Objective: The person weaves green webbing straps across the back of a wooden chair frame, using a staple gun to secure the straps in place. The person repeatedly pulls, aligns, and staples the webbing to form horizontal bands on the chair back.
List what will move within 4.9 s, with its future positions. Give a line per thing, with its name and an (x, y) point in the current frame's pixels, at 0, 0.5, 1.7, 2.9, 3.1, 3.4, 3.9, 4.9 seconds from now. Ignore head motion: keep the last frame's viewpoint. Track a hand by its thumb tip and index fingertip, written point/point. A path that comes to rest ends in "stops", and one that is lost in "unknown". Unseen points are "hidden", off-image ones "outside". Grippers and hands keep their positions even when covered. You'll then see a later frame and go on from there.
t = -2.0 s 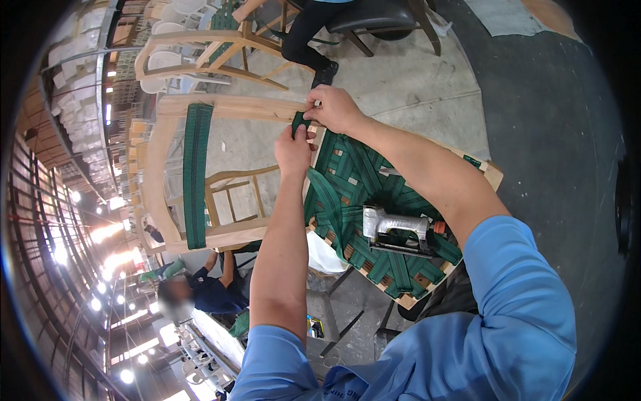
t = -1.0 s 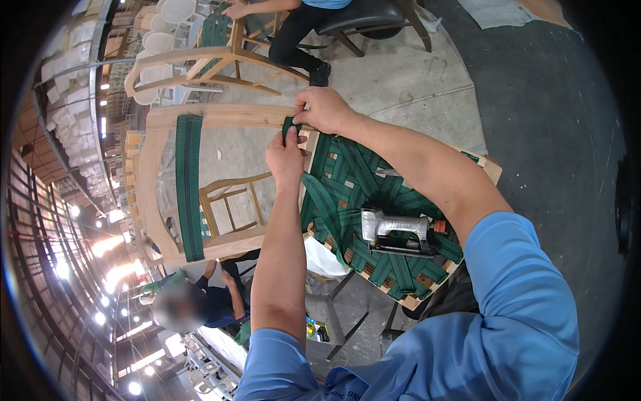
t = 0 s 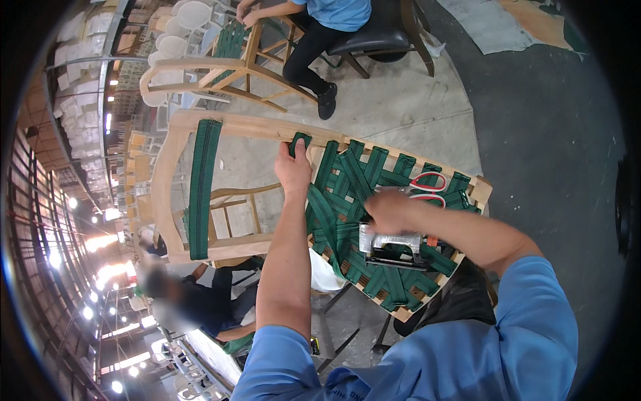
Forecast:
silver pneumatic staple gun: (393, 242) (390, 243) (350, 124) (337, 118) (333, 116) (332, 115) (331, 117) (329, 123)
long green webbing strap: (317, 199) (320, 203) (304, 139) (306, 136) stops
right hand: (368, 225)/(373, 211) (392, 247)/(391, 223) (360, 143)/(319, 136) (344, 125)/(310, 134) (341, 123)/(307, 132) (340, 124)/(308, 134) (341, 123)/(311, 135) (340, 130)/(309, 143)

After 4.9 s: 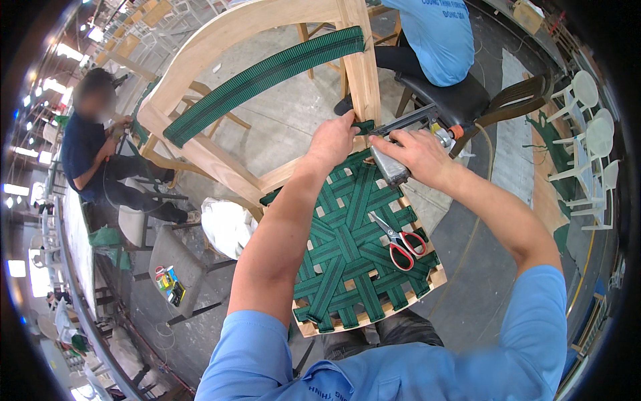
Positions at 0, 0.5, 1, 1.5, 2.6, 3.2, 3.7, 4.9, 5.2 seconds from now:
silver pneumatic staple gun: (406, 143) (407, 144) (405, 145) (410, 195) (409, 295) (383, 283) (365, 270) (348, 272) (349, 273)
long green webbing strap: (363, 127) (362, 128) (361, 127) (346, 136) (322, 188) (323, 187) (302, 190) (331, 197) (306, 191)
left hand: (355, 128)/(352, 121) (355, 128)/(352, 121) (354, 128)/(350, 120) (340, 146)/(339, 146) (320, 198)/(326, 203) (323, 200)/(326, 205) (303, 199)/(310, 207) (336, 209)/(352, 204) (304, 199)/(311, 210)
right hand: (400, 153)/(373, 139) (404, 155)/(375, 140) (403, 156)/(375, 141) (400, 208)/(375, 189) (421, 268)/(408, 256) (381, 259)/(382, 248) (355, 242)/(353, 243) (336, 256)/(338, 255) (336, 256)/(337, 253)

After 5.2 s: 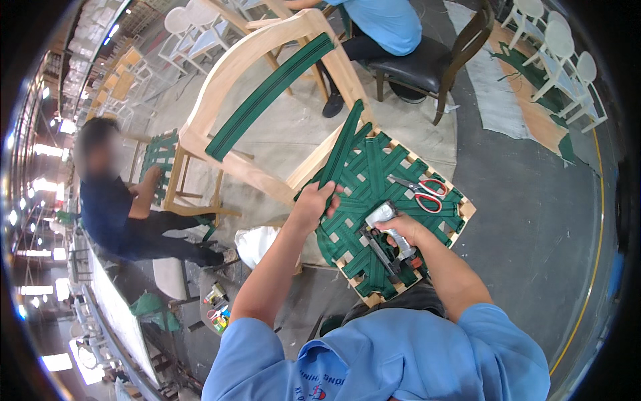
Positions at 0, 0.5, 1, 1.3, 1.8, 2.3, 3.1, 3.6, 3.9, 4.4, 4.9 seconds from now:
silver pneumatic staple gun: (391, 237) (392, 235) (387, 236) (388, 238) (386, 236) (387, 237) (402, 238) (338, 194) (314, 194) stops
long green webbing strap: (330, 175) (274, 192) (264, 189) (259, 187) (257, 189) (260, 189) (273, 191) (279, 187) stops
left hand: (332, 182)/(340, 190) (268, 192)/(267, 195) (261, 192)/(257, 195) (257, 191)/(251, 197) (257, 193)/(256, 194) (259, 194)/(257, 196) (269, 196)/(265, 197) (275, 193)/(276, 188) stops
right hand: (375, 225)/(374, 224) (376, 225)/(376, 224) (374, 224)/(373, 223) (372, 223)/(372, 223) (372, 222)/(372, 223) (371, 223)/(371, 222) (386, 229)/(386, 222) (348, 209)/(308, 200) (321, 201)/(290, 205) (315, 198)/(287, 201) (315, 198)/(286, 201)

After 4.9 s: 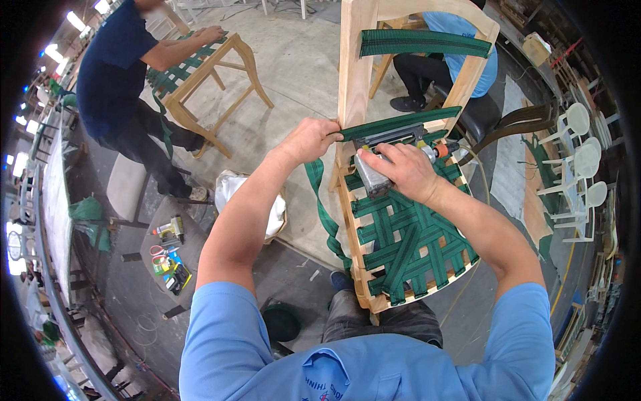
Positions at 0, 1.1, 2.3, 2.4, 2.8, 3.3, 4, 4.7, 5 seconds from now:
silver pneumatic staple gun: (392, 158) (401, 152) (403, 152) (404, 153) (415, 159) (421, 169) (455, 214) stops
right hand: (387, 167)/(361, 152) (389, 161)/(361, 145) (391, 161)/(365, 149) (390, 161)/(364, 150) (394, 166)/(370, 153) (394, 179)/(369, 161) (401, 190)/(410, 185) (358, 139)/(360, 140) (375, 210)/(382, 203)

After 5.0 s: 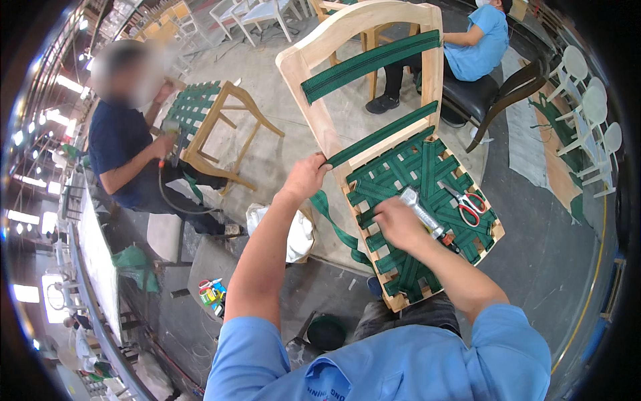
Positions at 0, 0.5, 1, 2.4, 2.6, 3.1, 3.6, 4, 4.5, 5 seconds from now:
silver pneumatic staple gun: (423, 219) (412, 222) (364, 187) (372, 183) (393, 211) (417, 224) stops
red-handled scissors: (464, 202) (464, 202) (464, 202) (464, 202) (464, 202) (464, 202) (461, 196) (467, 195) (342, 141) (325, 162)
long green webbing strap: (335, 160) (335, 157) (337, 157) (334, 158) (328, 163) (332, 160) (324, 172) (330, 168) (338, 172) (337, 170)
left hand: (324, 168)/(326, 162) (330, 164)/(330, 159) (331, 163)/(330, 159) (329, 163)/(327, 160) (327, 165)/(325, 163) (326, 170)/(321, 169) (325, 181)/(323, 177) (331, 173)/(327, 174) (338, 176)/(333, 174) (337, 178)/(335, 177)
right hand: (376, 220)/(381, 212) (413, 216)/(417, 202) (393, 185)/(357, 164) (385, 188)/(353, 173) (391, 223)/(381, 206) (403, 221)/(410, 213) (456, 205)/(457, 192) (470, 202)/(459, 181) (362, 130)/(348, 128) (341, 144)/(340, 137)

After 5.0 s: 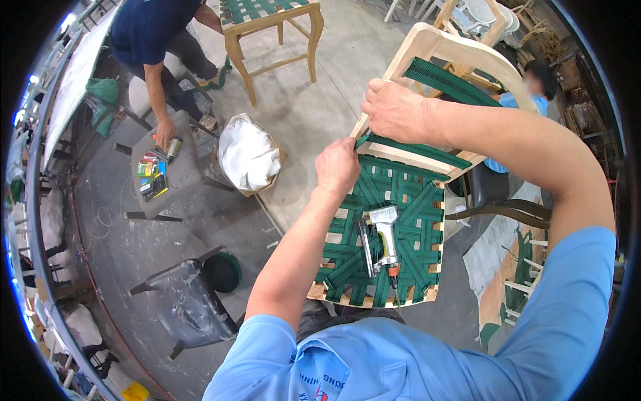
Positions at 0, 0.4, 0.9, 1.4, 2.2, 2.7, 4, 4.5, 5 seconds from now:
red-handled scissors: (371, 128) (404, 194) (425, 246) (426, 255) (426, 255) (426, 255) (426, 255) hidden hidden
long green webbing strap: (359, 143) (356, 147) (243, 165) (434, 159) (428, 168) (423, 171) (419, 168) stops
left hand: (353, 149)/(351, 147) (352, 147)/(353, 140) (221, 119)/(240, 112) (475, 136)/(467, 143) (478, 137)/(466, 140) (475, 134)/(465, 139) (475, 133)/(466, 131) stops
right hand: (388, 127)/(390, 121) (383, 144)/(386, 140) (416, 252)/(426, 239) (445, 215)/(448, 210) (482, 142)/(483, 138) (482, 135)/(483, 130) stops

